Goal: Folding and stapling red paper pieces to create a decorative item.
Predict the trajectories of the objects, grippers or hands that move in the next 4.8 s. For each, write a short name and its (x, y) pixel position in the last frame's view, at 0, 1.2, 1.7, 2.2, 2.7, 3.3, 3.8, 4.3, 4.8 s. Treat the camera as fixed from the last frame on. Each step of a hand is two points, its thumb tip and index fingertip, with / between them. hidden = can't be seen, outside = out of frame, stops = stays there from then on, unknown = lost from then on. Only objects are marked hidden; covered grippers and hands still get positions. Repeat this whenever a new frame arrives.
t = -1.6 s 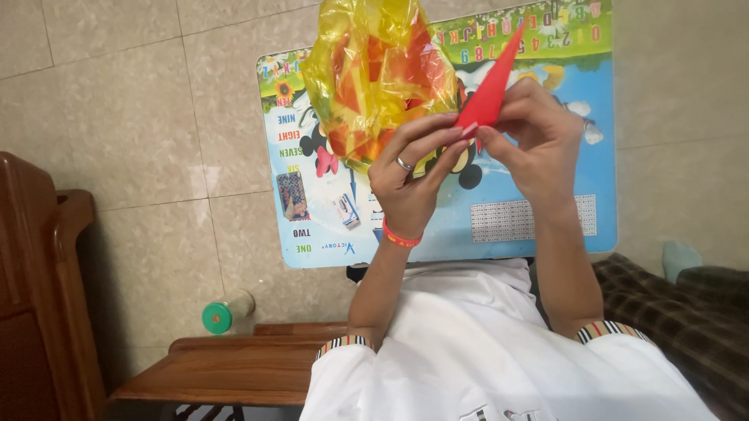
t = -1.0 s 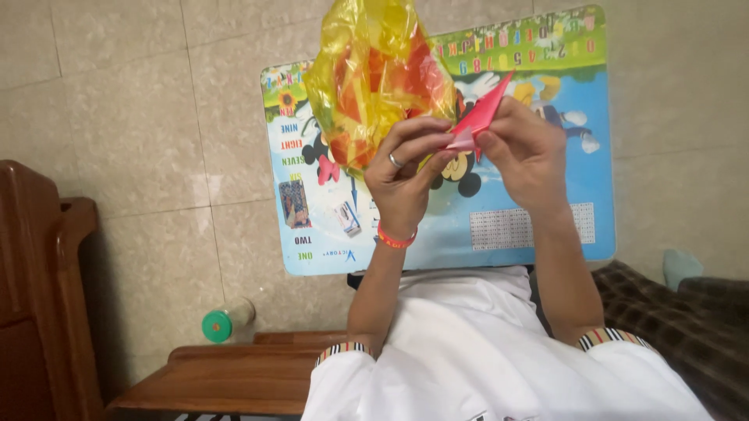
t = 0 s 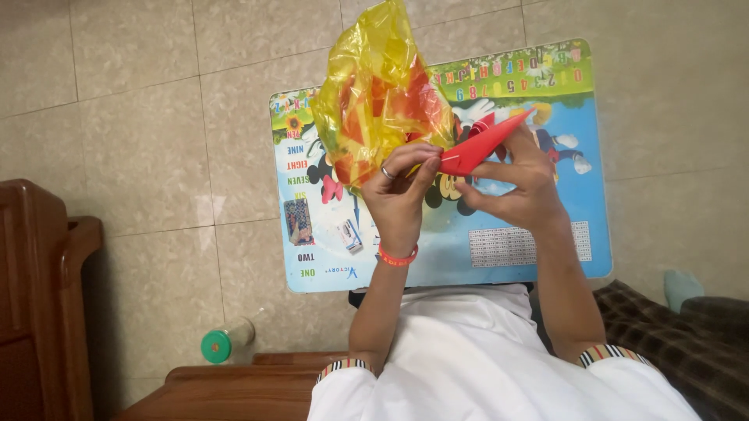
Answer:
folded red paper cone: (480, 146) (484, 144) (491, 134) (482, 138) (484, 140) (486, 138) (486, 141) (480, 144) (452, 141)
left hand: (435, 163)/(433, 154) (435, 164)/(433, 155) (449, 168)/(445, 157) (459, 172)/(450, 154) (449, 168)/(443, 155) (457, 171)/(448, 156) (450, 167)/(445, 156) (450, 167)/(443, 157) (422, 156)/(418, 146)
right hand: (460, 186)/(464, 164) (462, 180)/(467, 160) (467, 171)/(472, 154) (472, 167)/(468, 152) (472, 170)/(469, 157) (475, 157)/(469, 155) (467, 161)/(462, 153) (465, 159)/(458, 155) (477, 161)/(472, 152)

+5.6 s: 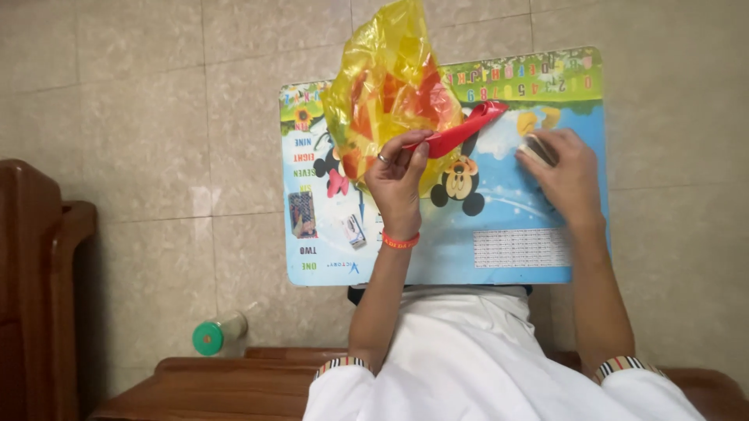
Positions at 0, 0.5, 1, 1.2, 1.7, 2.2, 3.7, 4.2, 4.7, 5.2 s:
folded red paper cone: (454, 137) (472, 142) (484, 149) (491, 146) (501, 151) (504, 148) (482, 157) (466, 155) (470, 149) (502, 145)
small cream stapler: (540, 150) (488, 171) (490, 174) (492, 168) (506, 173) (497, 168) (465, 181) (460, 177) (448, 168) (453, 180)
left hand: (423, 147)/(420, 134) (441, 153)/(439, 143) (447, 162)/(445, 151) (455, 164)/(453, 152) (474, 180)/(469, 164) (479, 178)/(474, 160) (442, 171)/(452, 158) (453, 171)/(465, 176) (466, 171)/(457, 152) (456, 194)/(443, 170)
right hand: (518, 157)/(533, 134) (475, 191)/(477, 153) (477, 190)/(489, 147) (483, 184)/(499, 126) (520, 177)/(503, 138) (510, 166)/(506, 141) (492, 192)/(480, 141) (474, 183)/(478, 163) (480, 173)/(478, 158) (514, 158)/(504, 146)

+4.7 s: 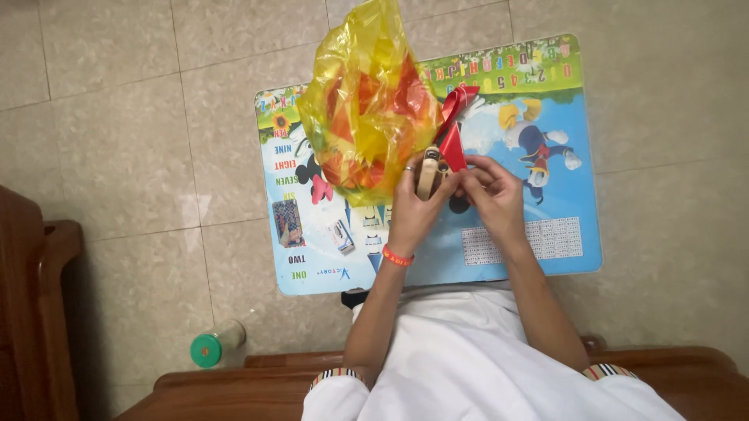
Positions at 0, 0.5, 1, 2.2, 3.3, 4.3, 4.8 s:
folded red paper cone: (453, 151) (486, 144) (473, 150) (462, 123) hidden hidden hidden
stack of folded red paper cones: (456, 102) (456, 102) (456, 102) (434, 139) (469, 156) (444, 142) (445, 132)
left hand: (450, 175)/(439, 155) (442, 197)/(428, 174) (449, 184)/(428, 157) (437, 145)/(440, 143) (455, 153)/(458, 142) (442, 143)/(436, 136) (440, 141)/(436, 127)
right hand: (464, 175)/(462, 159) (498, 157)/(487, 145) (485, 164)/(477, 149) (475, 130)/(470, 107) (452, 135)/(443, 103) (454, 141)/(446, 101) (446, 141)/(442, 99)

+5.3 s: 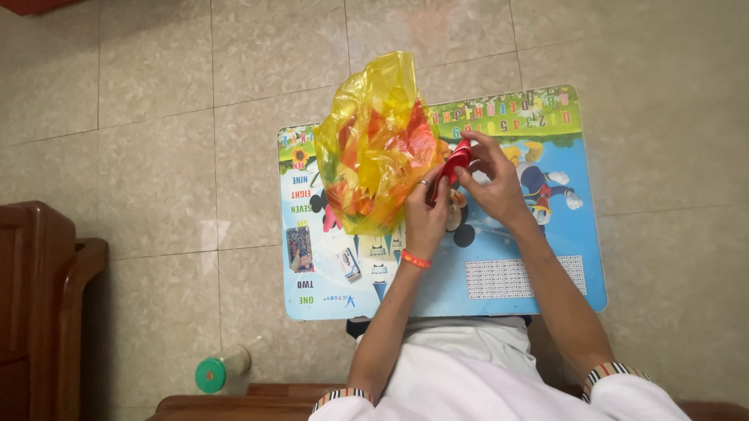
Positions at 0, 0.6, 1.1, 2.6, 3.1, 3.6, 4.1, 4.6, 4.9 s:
stack of folded red paper cones: (454, 164) (489, 161) (499, 168) (493, 153) (493, 157) stops
left hand: (446, 178)/(448, 165) (456, 210)/(450, 185) (356, 192)/(363, 185) (318, 189)/(315, 177) (359, 188)/(359, 171) (373, 184)/(372, 169) (401, 182)/(398, 172) (392, 177)/(389, 164) (395, 177)/(391, 153)
right hand: (456, 171)/(463, 132) (495, 151)/(499, 125) (497, 151)/(496, 131) (488, 151)/(485, 136) (487, 154)/(485, 139) stops

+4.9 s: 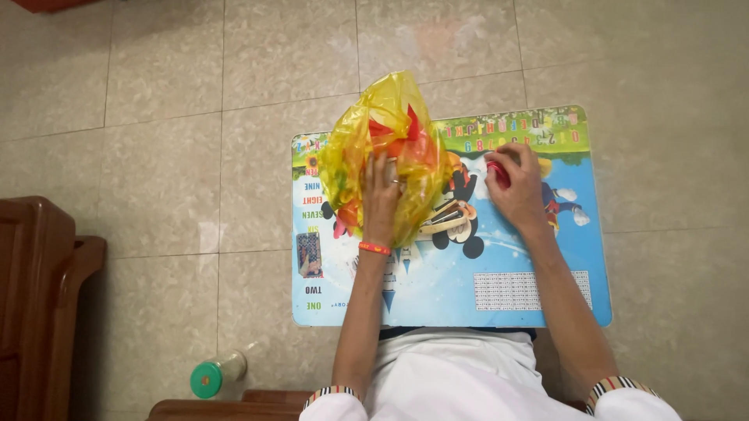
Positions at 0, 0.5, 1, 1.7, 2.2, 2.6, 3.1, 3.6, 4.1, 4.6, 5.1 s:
stack of folded red paper cones: (499, 173) (498, 173) (498, 173) (495, 173) (505, 192) (514, 210) stops
red paper triangle: hidden (391, 146) (390, 143) (383, 152) (406, 147) (424, 151) (423, 155) (434, 161) (452, 191) (455, 195) (468, 179)
left hand: (401, 186)/(398, 163) (416, 190)/(409, 185) (400, 184)/(398, 171) (371, 172)/(358, 156) (392, 171)/(384, 156) (395, 179)/(393, 163) (404, 176)/(403, 164) (419, 182)/(420, 162) (422, 192)/(431, 177) (430, 196)/(431, 175) (432, 209)/(430, 184)
right hand: (490, 171)/(489, 157) (489, 172)/(489, 157) (490, 172)/(488, 158) (486, 166)/(484, 154) (419, 178)/(426, 136) (442, 156)/(439, 155) (440, 169)/(439, 161) (452, 168)/(452, 159) (473, 217)/(470, 188) (464, 215)/(466, 196) (479, 186)/(480, 171)

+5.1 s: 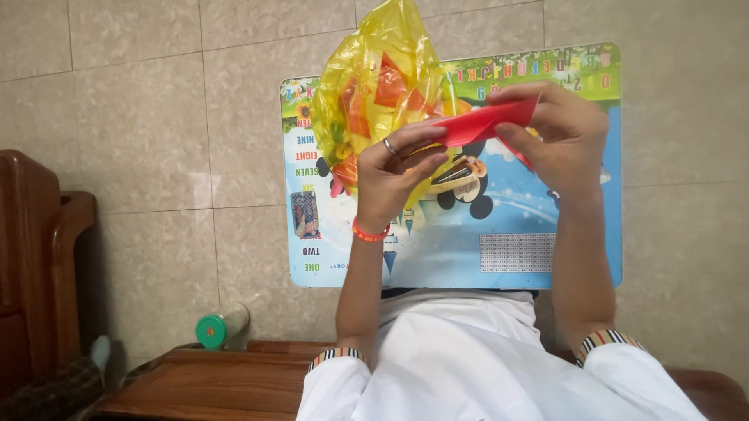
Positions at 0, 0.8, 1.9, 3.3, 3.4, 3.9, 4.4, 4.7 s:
red paper triangle: (483, 123) (499, 138) (516, 129) (513, 120) (511, 119) (505, 124) stops
left hand: (441, 159)/(440, 130) (453, 159)/(443, 143) (458, 173)/(450, 146) (456, 160)/(470, 159) (458, 161)/(472, 158) (456, 157)/(472, 158) (453, 159)/(474, 165) (448, 168)/(472, 164)
right hand: (496, 131)/(499, 114) (508, 145)/(512, 134) (519, 126)/(510, 111) (508, 127)/(503, 104) (506, 128)/(501, 103) (502, 132)/(495, 108) (506, 122)/(494, 114) (510, 115)/(500, 109)

